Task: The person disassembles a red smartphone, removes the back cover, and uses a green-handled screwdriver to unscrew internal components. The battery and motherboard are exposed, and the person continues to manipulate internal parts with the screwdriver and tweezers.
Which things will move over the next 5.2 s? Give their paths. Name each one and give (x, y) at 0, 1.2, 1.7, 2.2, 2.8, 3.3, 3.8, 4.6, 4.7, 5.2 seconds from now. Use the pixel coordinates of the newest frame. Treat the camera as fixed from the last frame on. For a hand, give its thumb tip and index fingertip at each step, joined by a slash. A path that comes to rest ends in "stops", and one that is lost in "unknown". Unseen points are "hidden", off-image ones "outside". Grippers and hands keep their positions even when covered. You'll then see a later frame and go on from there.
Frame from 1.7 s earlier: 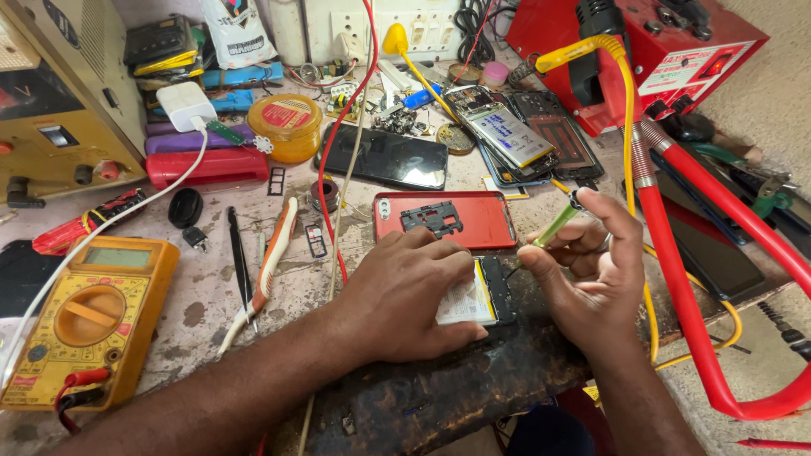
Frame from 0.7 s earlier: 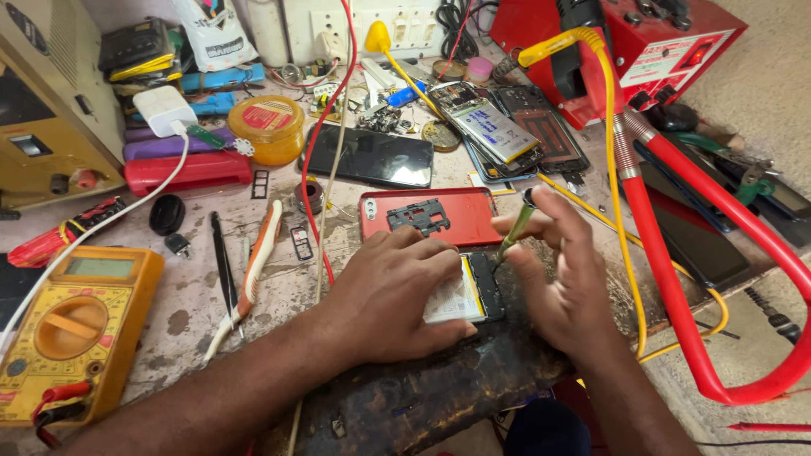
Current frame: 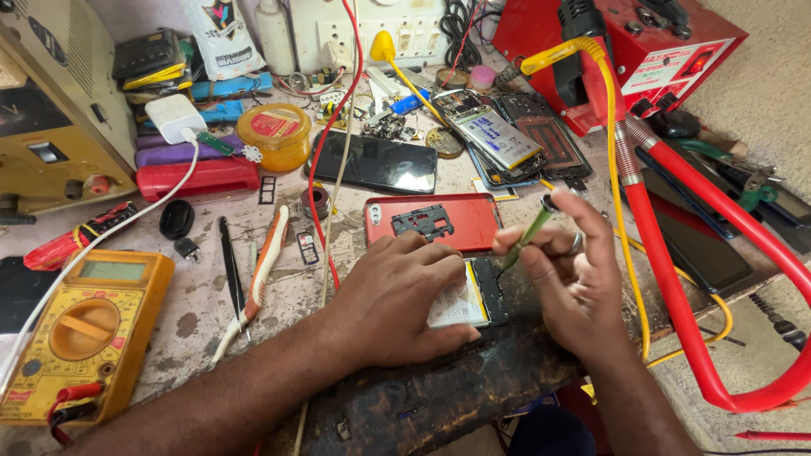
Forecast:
green-handled screwdriver: (527, 237) (530, 235) (530, 230) (531, 233) (528, 242) (520, 246) (522, 246) (550, 236) (546, 238) (553, 226)
left hand: (467, 341)/(451, 282) (469, 341)/(448, 283) (469, 340)/(449, 284) (467, 340)/(450, 283) (467, 340)/(451, 282) (471, 340)/(478, 288) (469, 336)/(478, 290) (470, 336)/(479, 288) (473, 336)/(479, 286) (492, 275)/(476, 259)
right hand: (517, 252)/(557, 193) (502, 264)/(560, 198) (507, 259)/(560, 193) (515, 255)/(565, 193) (507, 270)/(557, 208) (514, 269)/(551, 215) (513, 270)/(556, 210) (539, 256)/(596, 200) (532, 254)/(592, 199) (533, 238)/(607, 194)

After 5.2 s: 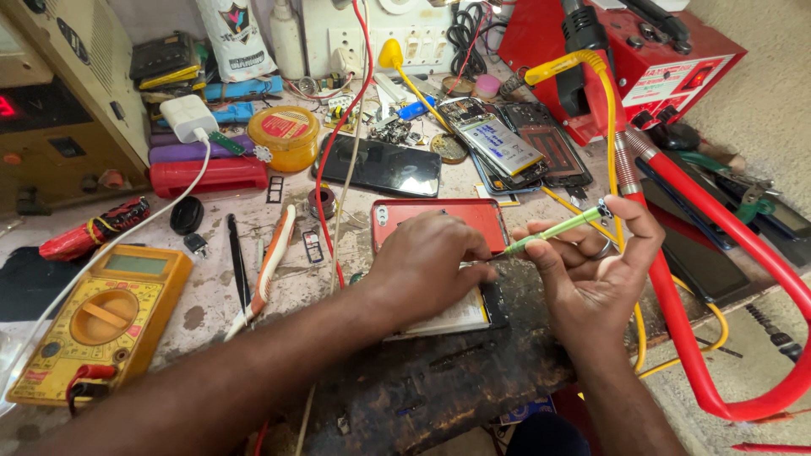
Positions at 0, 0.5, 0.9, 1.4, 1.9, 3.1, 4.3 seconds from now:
green-handled screwdriver: (553, 232) (561, 228) (543, 245) (538, 235) (529, 239) (538, 250) (538, 250)
left hand: (492, 278)/(477, 262) (468, 221)/(478, 214) (480, 331)/(470, 276) (475, 334)/(460, 264) (474, 332)/(456, 263) (475, 332)/(468, 270) (475, 334)/(488, 295)
right hand: (533, 243)/(605, 202) (537, 241)/(612, 195) (521, 259)/(580, 208) (523, 249)/(587, 205) (513, 252)/(575, 216) (505, 273)/(568, 221) (512, 281)/(569, 211)

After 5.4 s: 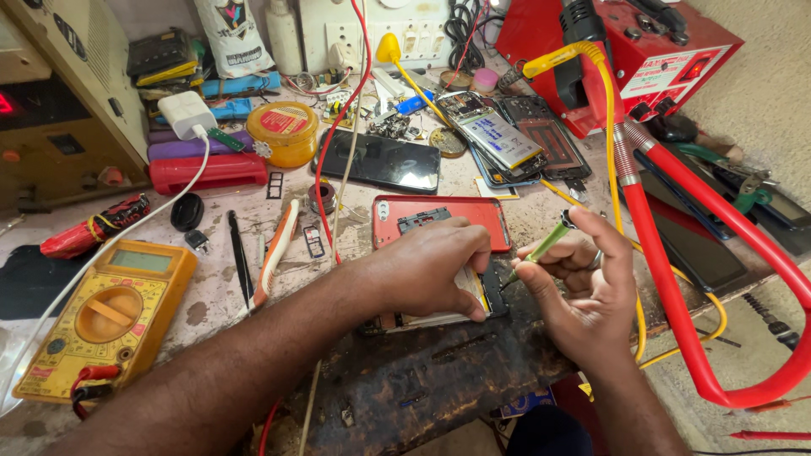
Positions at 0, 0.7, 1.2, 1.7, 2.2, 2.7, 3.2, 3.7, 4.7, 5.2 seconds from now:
green-handled screwdriver: (540, 248) (528, 250) (528, 252) (534, 254) (539, 258) (526, 272) (520, 258) (519, 263) (563, 251) (572, 277)
yellow multimeter: (108, 319) (108, 319) (108, 319) (108, 319) (108, 319) (108, 319) (113, 320) (124, 326) (132, 327) (132, 327)
left hand: (477, 320)/(475, 268) (476, 323)/(485, 278) (475, 322)/(483, 280) (476, 323)/(485, 281) (474, 323)/(488, 282) (476, 324)/(487, 281) (480, 323)/(489, 285) (476, 319)/(490, 295) (480, 320)/(490, 297) (472, 316)/(484, 289)
right hand: (525, 271)/(578, 214) (522, 260)/(554, 208) (517, 269)/(559, 209) (519, 276)/(577, 212) (528, 281)/(584, 221) (503, 295)/(564, 235) (513, 283)/(549, 223) (511, 295)/(558, 229) (546, 267)/(618, 216) (553, 301)/(606, 238)

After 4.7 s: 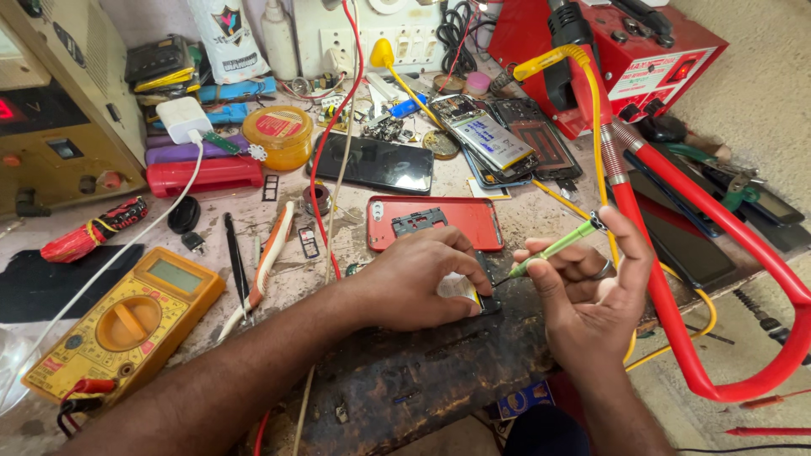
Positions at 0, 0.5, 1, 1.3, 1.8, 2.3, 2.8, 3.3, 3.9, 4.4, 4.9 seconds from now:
green-handled screwdriver: (553, 248) (562, 274) (546, 289) (542, 285) (540, 289) (541, 287) (562, 279) (569, 272) (544, 266) (533, 249) (545, 237)
left hand: (473, 317)/(483, 294) (465, 314)/(477, 287) (472, 330)/(482, 289) (469, 348)/(484, 300) (462, 345)/(479, 303) (465, 350)/(484, 305) (494, 321)/(484, 305) (441, 221)/(441, 217) (473, 330)/(477, 298) (468, 329)/(458, 295) (483, 308)/(472, 270)
right hand: (537, 264)/(606, 214) (544, 298)/(595, 235) (522, 305)/(581, 244) (516, 303)/(573, 238) (515, 306)/(567, 247) (519, 303)/(576, 244) (542, 288)/(618, 240) (546, 277)/(628, 238) (523, 283)/(587, 238) (517, 268)/(575, 221) (527, 251)/(596, 206)

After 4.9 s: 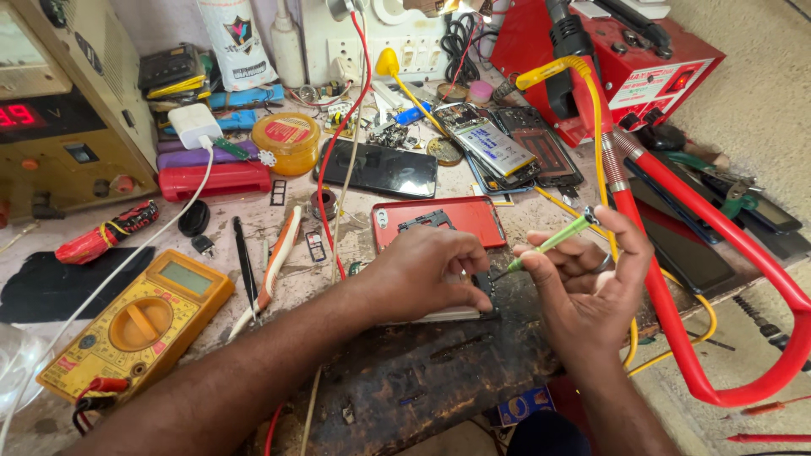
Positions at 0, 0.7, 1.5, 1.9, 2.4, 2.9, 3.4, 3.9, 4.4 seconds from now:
green-handled screwdriver: (547, 243) (543, 245) (546, 242) (557, 241) (537, 244) (537, 241) (532, 243) (529, 243) (540, 233)
left hand: (487, 313)/(476, 275) (430, 227)/(431, 226) (481, 289)/(472, 258) (478, 271)/(470, 265) (442, 225)/(442, 223) (478, 270)/(475, 249) (472, 301)/(463, 268) (472, 301)/(464, 270) (486, 282)/(475, 267)
right hand: (530, 256)/(597, 213) (523, 258)/(584, 213) (524, 254)/(596, 215) (531, 249)/(606, 217) (514, 255)/(578, 217) (516, 252)/(579, 214) (512, 254)/(570, 216) (509, 257)/(566, 218) (521, 243)/(592, 205)

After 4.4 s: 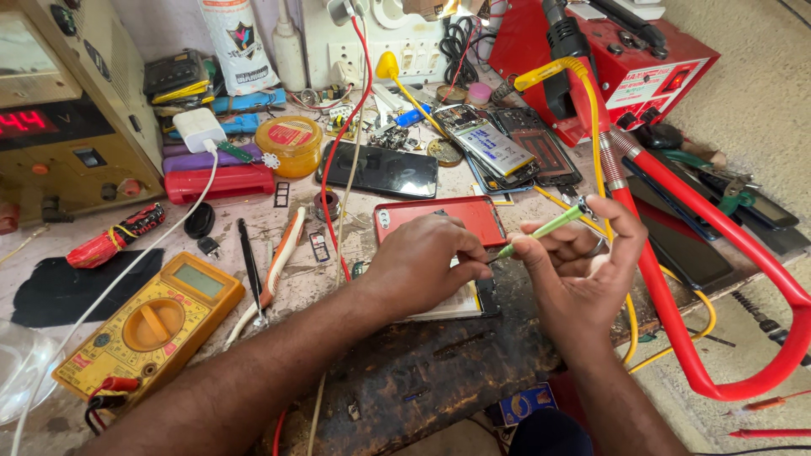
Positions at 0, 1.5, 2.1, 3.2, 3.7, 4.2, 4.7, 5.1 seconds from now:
green-handled screwdriver: (541, 231) (507, 208) (507, 209) (502, 212) (530, 202) (543, 207) (565, 265) (547, 252)
left hand: (488, 280)/(477, 265) (441, 229)/(441, 216) (449, 239)/(454, 235) (474, 285)/(470, 254) (459, 240)/(454, 237) (428, 200)/(438, 195) (416, 218)/(422, 221) (415, 248)/(414, 239)
right hand: (522, 240)/(591, 202) (486, 221)/(534, 174) (486, 224)/(534, 177) (493, 231)/(537, 176) (512, 220)/(579, 173) (527, 219)/(592, 177) (552, 262)/(593, 258) (528, 269)/(541, 259)

